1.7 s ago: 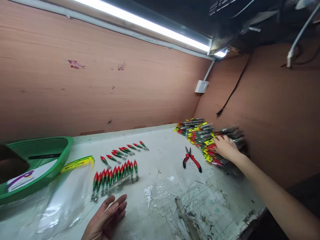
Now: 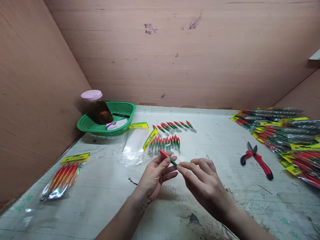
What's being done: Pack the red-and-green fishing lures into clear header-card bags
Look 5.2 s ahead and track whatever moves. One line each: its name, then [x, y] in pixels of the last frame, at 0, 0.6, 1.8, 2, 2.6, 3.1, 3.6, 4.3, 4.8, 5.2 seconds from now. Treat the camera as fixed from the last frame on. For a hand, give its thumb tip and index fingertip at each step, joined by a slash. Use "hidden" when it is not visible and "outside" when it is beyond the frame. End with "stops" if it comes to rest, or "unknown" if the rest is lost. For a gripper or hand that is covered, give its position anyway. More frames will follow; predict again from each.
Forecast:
clear bag with yellow header card: [161, 151] [161, 155] [160, 156] [163, 158] [164, 159] [163, 160] [163, 161] [151, 157] [155, 158] [156, 159]
red-and-green fishing lure: [169, 158] [161, 158] [153, 155] [155, 155] [158, 157] [156, 158] [157, 158] [143, 154] [146, 157] [148, 158]
red-and-green fishing lure: [178, 143] [178, 143] [200, 165] [182, 177] [166, 159] [168, 157] [167, 153] [147, 150] [151, 152] [153, 154]
red-and-green fishing lure: [175, 141] [175, 141] [175, 141] [175, 141] [175, 141] [175, 141] [175, 141] [175, 141] [182, 144] [180, 176]
left hand: [171, 158]/[170, 155] [174, 161]/[174, 153] [158, 153]/[166, 151] [162, 155]/[170, 153] [166, 157]/[174, 155] [166, 157]/[174, 156] [169, 160]/[175, 156] [149, 148]/[156, 141] [154, 150]/[161, 145] [157, 151]/[166, 147]
right hand: [187, 174]/[177, 171] [181, 169]/[177, 165] [219, 185]/[212, 175] [205, 199]/[195, 193] [179, 173]/[178, 171] [181, 171]/[179, 171] [185, 164]/[177, 160] [179, 152]/[177, 150] [184, 153]/[183, 152] [203, 196]/[196, 191]

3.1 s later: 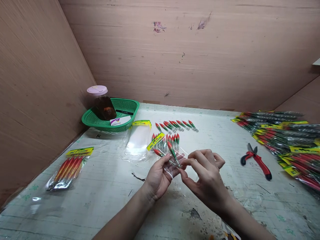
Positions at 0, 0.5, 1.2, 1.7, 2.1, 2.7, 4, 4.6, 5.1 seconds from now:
clear bag with yellow header card: [167, 156] [167, 157] [155, 154] [159, 155] [160, 156] [162, 157] [153, 152] [153, 153] [159, 156]
red-and-green fishing lure: [160, 154] [161, 154] [147, 150] [150, 153] [152, 154] [155, 155] [144, 151] [145, 152] [150, 154]
red-and-green fishing lure: [173, 153] [171, 150] [151, 147] [155, 149] [158, 150] [161, 152] [147, 146] [148, 147] [155, 150]
red-and-green fishing lure: [178, 139] [178, 139] [178, 139] [184, 142] [185, 172] [172, 156] [150, 144] [151, 144] [158, 147]
red-and-green fishing lure: [175, 139] [175, 139] [175, 139] [175, 139] [175, 139] [175, 139] [178, 147] [183, 143] [185, 162]
left hand: [170, 154]/[177, 153] [173, 157]/[178, 153] [153, 144]/[160, 138] [158, 146]/[165, 142] [161, 147]/[169, 144] [163, 149]/[171, 144] [153, 143]/[156, 137] [150, 144]/[155, 138] [157, 146]/[162, 140]
right hand: [185, 167]/[184, 167] [189, 161]/[181, 157] [181, 150]/[179, 148] [187, 151]/[185, 150] [208, 190]/[201, 185] [186, 167]/[183, 166] [180, 152]/[178, 149] [183, 152]/[182, 153] [199, 185]/[192, 179]

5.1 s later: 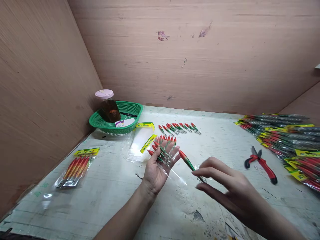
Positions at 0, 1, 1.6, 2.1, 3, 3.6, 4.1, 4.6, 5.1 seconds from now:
clear bag with yellow header card: [162, 157] [166, 157] [156, 152] [156, 152] [159, 154] [165, 156] [170, 160] [185, 181] [184, 178]
red-and-green fishing lure: [154, 155] [160, 160] [147, 153] [148, 153] [151, 156] [158, 159] [163, 162] [179, 184] hidden
red-and-green fishing lure: [158, 151] [164, 155] [151, 148] [151, 149] [155, 151] [161, 156] [167, 160] [182, 182] hidden
red-and-green fishing lure: [161, 148] [167, 152] [153, 145] [153, 145] [157, 148] [164, 153] [170, 157] [186, 180] hidden
red-and-green fishing lure: [187, 162] [171, 149] [156, 142] [156, 142] [159, 145] [167, 150] [173, 154] [189, 179] hidden
red-and-green fishing lure: [175, 141] [175, 141] [175, 142] [181, 144] [194, 173] [173, 150] [177, 152] [192, 177] [191, 175]
red-and-green fishing lure: [172, 141] [172, 141] [172, 141] [178, 145] [182, 145] stops
left hand: [160, 147]/[165, 141] [169, 154]/[175, 145] [150, 143]/[157, 136] [153, 144]/[158, 137] [157, 146]/[162, 138] [167, 150]/[172, 143] [175, 155]/[181, 152] [183, 171]/[179, 159] [189, 214]/[192, 179]
right hand: [201, 184]/[195, 179] [189, 162]/[186, 163] [176, 154]/[174, 152] [184, 154]/[180, 151] [220, 197]/[214, 192] [192, 167]/[188, 168] [196, 168]/[192, 165] [204, 198]/[203, 205] [200, 200]/[201, 208]

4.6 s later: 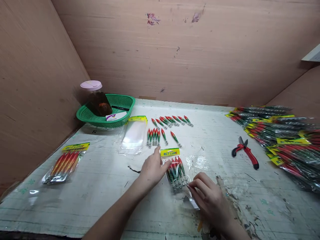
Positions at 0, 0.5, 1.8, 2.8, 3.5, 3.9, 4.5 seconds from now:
clear bag with yellow header card: [175, 171] [175, 169] [175, 165] [175, 163] [174, 165] [175, 170] [175, 169]
red-and-green fishing lure: [170, 174] hidden [168, 165] hidden [167, 165] [168, 168] [167, 168]
red-and-green fishing lure: [173, 172] hidden [172, 164] [171, 162] [171, 163] [171, 168] [171, 168]
red-and-green fishing lure: [175, 170] hidden [175, 164] [175, 162] [174, 162] [175, 167] [174, 167]
red-and-green fishing lure: [178, 169] hidden [178, 164] [179, 162] [178, 163] [178, 167] [178, 167]
left hand: [173, 162]/[169, 151] [179, 201]/[182, 169] [167, 187]/[177, 169] [165, 185]/[176, 169] [175, 185]/[181, 171] [168, 189]/[160, 172] [168, 189]/[161, 175]
right hand: [193, 185]/[191, 191] [189, 187]/[189, 195] [179, 182]/[175, 183] [175, 180]/[173, 181] [183, 181]/[180, 183] [181, 200]/[177, 205] [185, 199]/[188, 206]

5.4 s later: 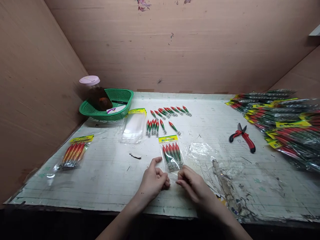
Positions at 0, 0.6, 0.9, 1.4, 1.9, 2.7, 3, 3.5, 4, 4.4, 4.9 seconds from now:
clear bag with yellow header card: [171, 155] [172, 155] [171, 164] [172, 170] [172, 172] [172, 165] [182, 168] [204, 176] [199, 177] [197, 179] [194, 182]
red-and-green fishing lure: [166, 155] [165, 155] [164, 165] [165, 171] [165, 173] [175, 173] [181, 173] [192, 174] [187, 177] [186, 177] [183, 182]
red-and-green fishing lure: [169, 155] [169, 155] [167, 164] [169, 170] [168, 171] [180, 172] [185, 172] [197, 173] [192, 175] [190, 177] [188, 180]
red-and-green fishing lure: [172, 153] [172, 154] [171, 163] [172, 169] [172, 170] [184, 171] [190, 171] [202, 172] [197, 174] [196, 177] [193, 179]
red-and-green fishing lure: [175, 153] [175, 153] [174, 162] [176, 168] [175, 169] [188, 170] [194, 170] [208, 171] [202, 174] [201, 178] [198, 177]
red-and-green fishing lure: [178, 152] [178, 153] [178, 161] [179, 167] [179, 168] [192, 169] [199, 170] [213, 171] [208, 174] [207, 178] [203, 176]
left hand: [166, 175]/[162, 160] [166, 178]/[174, 181] [163, 190]/[170, 191] [163, 191]/[167, 197] [164, 184]/[165, 192] unknown
right hand: [178, 178]/[181, 185] [206, 184]/[193, 177] [192, 191]/[185, 192] [191, 189]/[188, 193] [185, 180]/[187, 188] [184, 181]/[185, 174] unknown

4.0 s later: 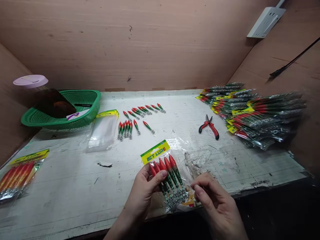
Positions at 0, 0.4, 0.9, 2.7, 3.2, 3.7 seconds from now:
clear bag with yellow header card: [165, 175] [164, 177] [161, 181] [160, 170] [259, 118] [249, 118]
red-and-green fishing lure: [156, 177] [155, 177] [152, 183] hidden hidden hidden
red-and-green fishing lure: [161, 174] [159, 176] [157, 180] hidden hidden hidden
red-and-green fishing lure: [166, 172] [164, 175] [161, 177] hidden hidden hidden
left hand: [167, 170]/[164, 163] [165, 172]/[162, 164] [165, 177]/[165, 168] unknown
right hand: [197, 186]/[193, 192] [188, 192]/[188, 200] [191, 197]/[191, 192] [190, 180]/[187, 178] [253, 116]/[256, 117] [221, 127]/[222, 122]

